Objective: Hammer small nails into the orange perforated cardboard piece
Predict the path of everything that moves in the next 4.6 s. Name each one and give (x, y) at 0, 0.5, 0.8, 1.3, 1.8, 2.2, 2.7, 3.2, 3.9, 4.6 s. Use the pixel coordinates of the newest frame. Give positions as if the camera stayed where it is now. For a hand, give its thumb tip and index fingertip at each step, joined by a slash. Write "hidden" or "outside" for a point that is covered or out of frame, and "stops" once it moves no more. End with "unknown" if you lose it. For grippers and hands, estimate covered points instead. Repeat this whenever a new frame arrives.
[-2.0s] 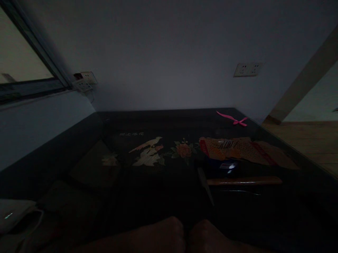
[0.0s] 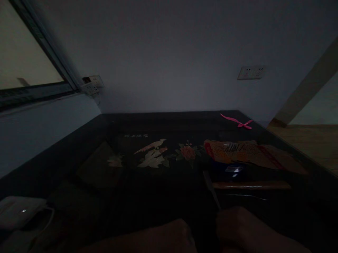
hammer with wooden handle: (242, 186) (242, 186) (243, 187) (189, 188) (159, 163) (154, 156) stops
orange perforated cardboard piece: (251, 155) (251, 155) (251, 155) (251, 155) (251, 155) (251, 155) (251, 155) (251, 155) (228, 156) (207, 177)
dark blue container: (228, 170) (228, 170) (228, 170) (228, 170) (228, 170) (228, 170) (228, 170) (228, 170) (222, 170) (196, 194)
bunch of small nails: (232, 147) (232, 147) (232, 147) (232, 147) (232, 147) (232, 147) (232, 147) (232, 147) (225, 149) (193, 167)
left hand: outside outside outside outside outside outside outside outside outside (187, 173)/(189, 167)
right hand: (218, 242)/(223, 245) (280, 194)/(264, 182) (288, 195)/(269, 185) (229, 218)/(205, 201) (164, 186)/(164, 177) (156, 175)/(158, 168) (161, 177)/(163, 166) (242, 157)/(242, 138) (227, 163)/(222, 146) (200, 193)/(195, 157)

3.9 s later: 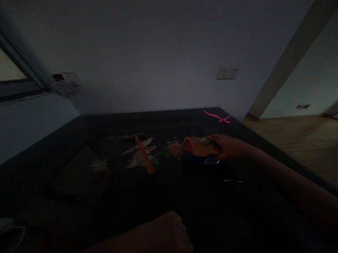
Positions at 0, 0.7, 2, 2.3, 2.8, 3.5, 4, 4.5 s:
orange perforated cardboard piece: (209, 147) (190, 166) (187, 169) stops
dark blue container: (206, 161) (183, 184) stops
bunch of small nails: (207, 142) (180, 161) (178, 160) (178, 160) (178, 160) (178, 160) (178, 160) (182, 161)
left hand: outside/(180, 252) (174, 167)/(176, 161) (162, 156)/(162, 158) (119, 171)/(122, 172) (107, 191)/(108, 192) (107, 199)/(110, 191) (133, 173)/(135, 173) (181, 166)/(181, 165)
right hand: (210, 154)/(205, 140) (187, 183)/(181, 151) (183, 155)/(182, 157) (183, 165)/(179, 168) (121, 203)/(121, 201) (120, 213)/(115, 211) (188, 156)/(183, 156) (182, 163)/(183, 164)

